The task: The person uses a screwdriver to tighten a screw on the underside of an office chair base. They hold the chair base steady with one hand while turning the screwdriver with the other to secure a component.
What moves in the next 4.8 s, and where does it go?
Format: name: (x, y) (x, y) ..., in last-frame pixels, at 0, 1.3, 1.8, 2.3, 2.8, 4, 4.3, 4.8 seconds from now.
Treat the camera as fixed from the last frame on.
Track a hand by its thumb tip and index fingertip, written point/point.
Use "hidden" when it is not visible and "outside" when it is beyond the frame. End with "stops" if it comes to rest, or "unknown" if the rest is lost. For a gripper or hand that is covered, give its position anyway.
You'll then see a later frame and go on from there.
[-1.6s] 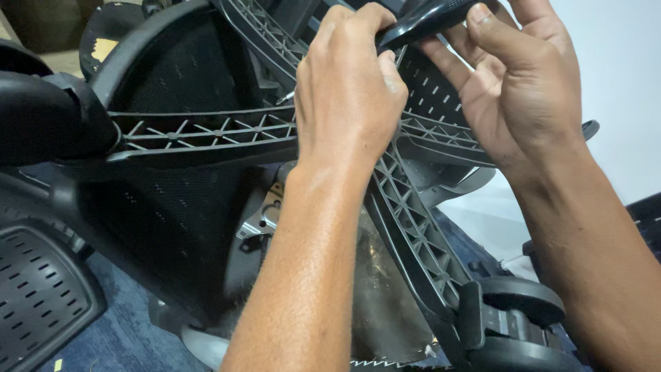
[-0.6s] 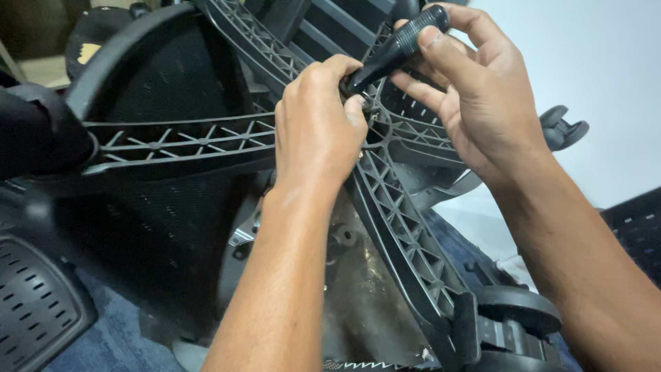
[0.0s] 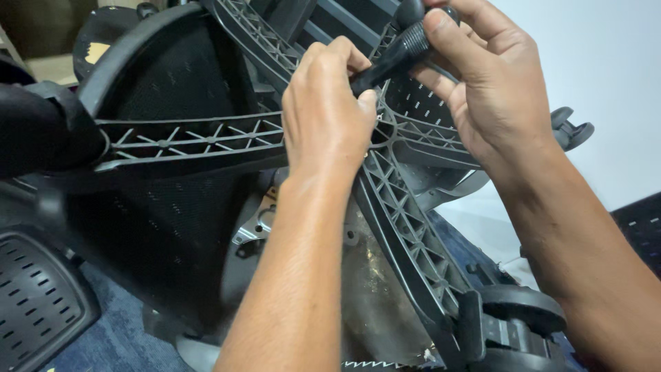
left hand: (370, 97)/(357, 73) (379, 88)/(368, 56) (365, 99)/(360, 68) (369, 102)/(353, 70) (358, 100)/(341, 73) (360, 87)/(351, 70) (358, 100)/(336, 71) (347, 84)/(338, 54)
right hand: (437, 22)/(432, 2) (441, 24)/(430, 6) (431, 34)/(417, 42) (413, 31)/(406, 37) (421, 31)/(408, 36) (418, 36)/(410, 37) (419, 28)/(409, 38) (419, 30)/(411, 41)

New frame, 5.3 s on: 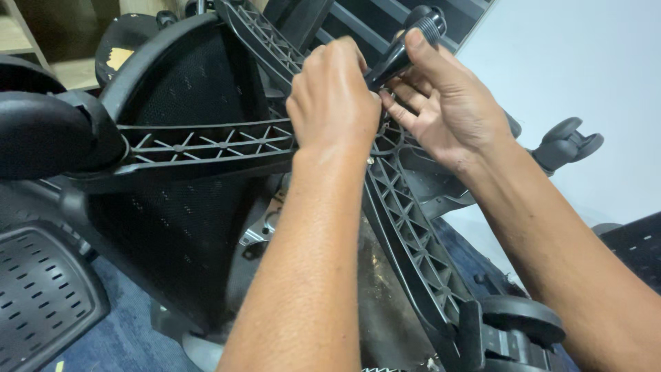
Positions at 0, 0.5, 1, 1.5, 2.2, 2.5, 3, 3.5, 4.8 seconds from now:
left hand: (368, 85)/(355, 66) (353, 78)/(352, 76) (360, 100)/(350, 80) (365, 99)/(352, 82) (364, 93)/(350, 62) (352, 93)/(350, 80) (360, 91)/(352, 71) (358, 98)/(350, 75) (342, 74)/(341, 67)
right hand: (419, 44)/(405, 46) (413, 57)/(404, 39) (414, 57)/(405, 44) (418, 48)/(406, 50) (427, 48)/(413, 46) (403, 51)/(405, 66) (412, 43)/(405, 47) (410, 61)/(401, 50) (408, 50)/(398, 39)

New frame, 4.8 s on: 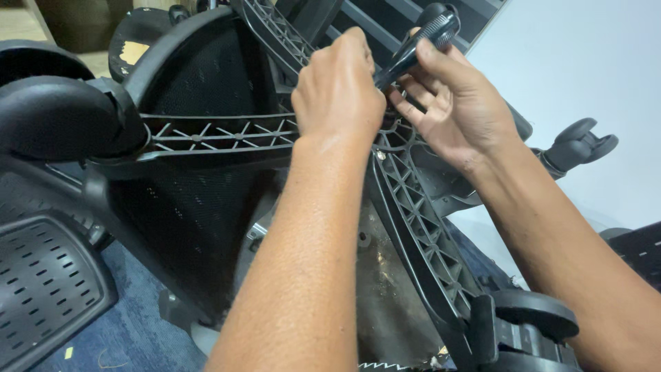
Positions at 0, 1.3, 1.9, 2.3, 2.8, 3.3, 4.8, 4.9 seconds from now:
left hand: (360, 72)/(360, 65) (375, 91)/(363, 73) (369, 82)/(365, 78) (377, 85)/(370, 71) (375, 86)/(378, 68) (380, 61)/(375, 51) (381, 57)/(377, 53) (384, 64)/(377, 61)
right hand: (428, 50)/(418, 38) (441, 44)/(417, 46) (439, 44)/(419, 42) (442, 47)/(433, 42) (451, 25)/(439, 37) (450, 34)/(423, 42) (418, 38)/(406, 43) (417, 36)/(404, 43)

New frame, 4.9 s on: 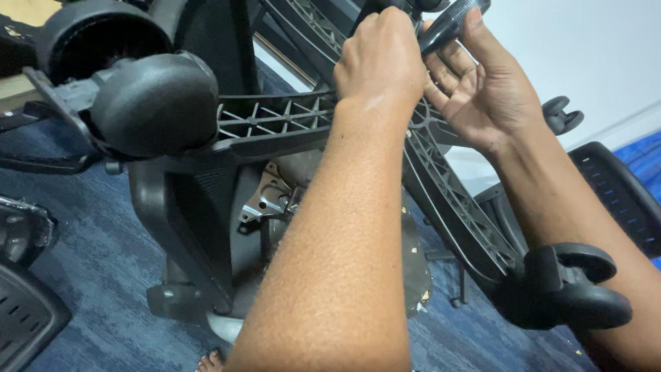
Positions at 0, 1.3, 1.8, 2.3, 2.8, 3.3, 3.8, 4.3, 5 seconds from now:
black-handled screwdriver: (442, 29) (452, 40) (456, 39) (448, 40) (442, 32) (443, 31) (447, 37) (445, 40) (441, 44)
left hand: (410, 38)/(399, 34) (404, 52)/(403, 39) (417, 75)/(417, 48) (407, 82)/(404, 70) (400, 39)/(399, 32) (406, 56)/(391, 39) (411, 66)/(395, 28) (408, 73)/(388, 60) (408, 77)/(392, 65)
right hand: (475, 15)/(439, 18) (483, 19)/(470, 27) (484, 33)/(461, 39) (468, 38)/(447, 32) (469, 15)/(445, 26) (463, 38)/(447, 16) (490, 30)/(463, 24) (484, 27)/(471, 23) (474, 41)/(458, 32)

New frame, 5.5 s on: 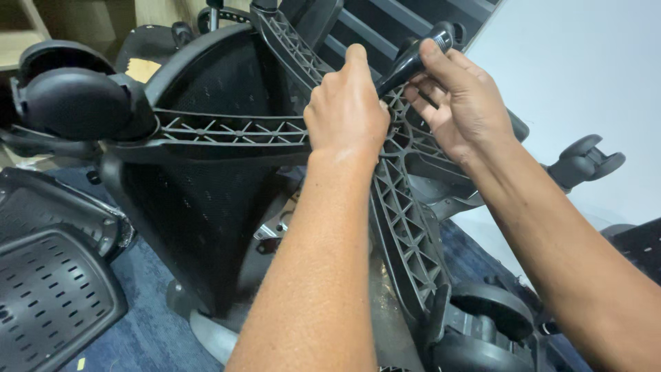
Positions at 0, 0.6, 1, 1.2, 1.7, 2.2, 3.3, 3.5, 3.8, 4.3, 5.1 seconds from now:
left hand: (372, 97)/(356, 62) (371, 69)/(366, 64) (378, 93)/(369, 78) (366, 83)/(365, 70) (368, 87)/(364, 70) (370, 92)/(372, 71) (367, 73)/(366, 63) (383, 100)/(367, 79) (379, 87)/(367, 63) (358, 83)/(360, 68) (380, 98)/(360, 51)
right hand: (428, 41)/(430, 59) (427, 38)/(425, 45) (438, 52)/(421, 42) (447, 32)/(421, 41) (442, 50)/(430, 47) (439, 45)/(422, 47) (433, 39)/(429, 41) (437, 45)/(424, 43) (416, 54)/(420, 52) (431, 41)/(414, 53) (427, 49)/(431, 64)

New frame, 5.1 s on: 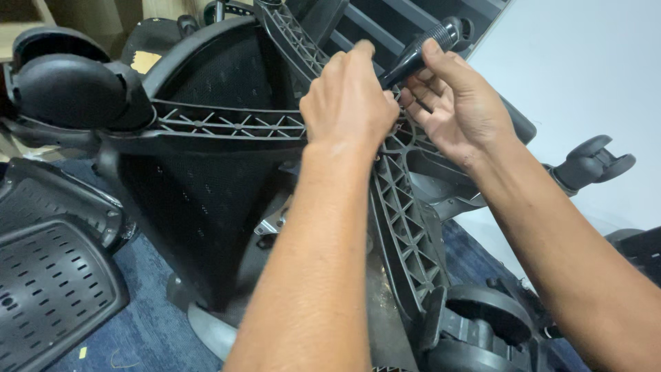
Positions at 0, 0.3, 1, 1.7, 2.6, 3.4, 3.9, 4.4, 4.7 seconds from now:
left hand: (383, 96)/(363, 48) (372, 88)/(364, 69) (383, 92)/(368, 80) (365, 90)/(359, 61) (383, 88)/(352, 59) (380, 90)/(365, 78) (379, 96)/(366, 82) (380, 95)/(361, 75) (377, 89)/(368, 79)
right hand: (431, 46)/(435, 61) (435, 54)/(417, 51) (440, 50)/(434, 48) (441, 43)/(438, 29) (444, 34)/(424, 40) (440, 39)/(422, 39) (441, 34)/(428, 34) (433, 38)/(429, 53) (439, 44)/(422, 47)

